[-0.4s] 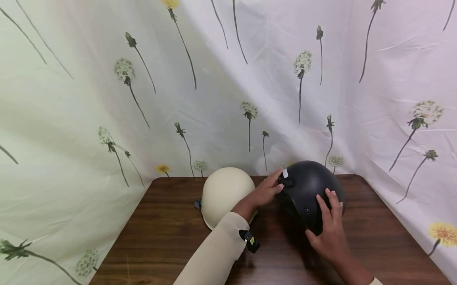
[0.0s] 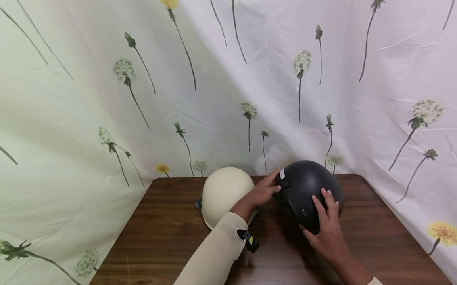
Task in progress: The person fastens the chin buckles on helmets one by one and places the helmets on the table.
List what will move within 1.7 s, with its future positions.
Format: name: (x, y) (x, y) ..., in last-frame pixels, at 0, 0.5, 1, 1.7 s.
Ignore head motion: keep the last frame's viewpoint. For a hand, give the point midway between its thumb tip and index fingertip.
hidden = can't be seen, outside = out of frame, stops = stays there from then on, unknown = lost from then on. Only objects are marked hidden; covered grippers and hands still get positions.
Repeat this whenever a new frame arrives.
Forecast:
black helmet: (309, 194) (293, 207) stops
left hand: (271, 175) (268, 171) (275, 185) (276, 185)

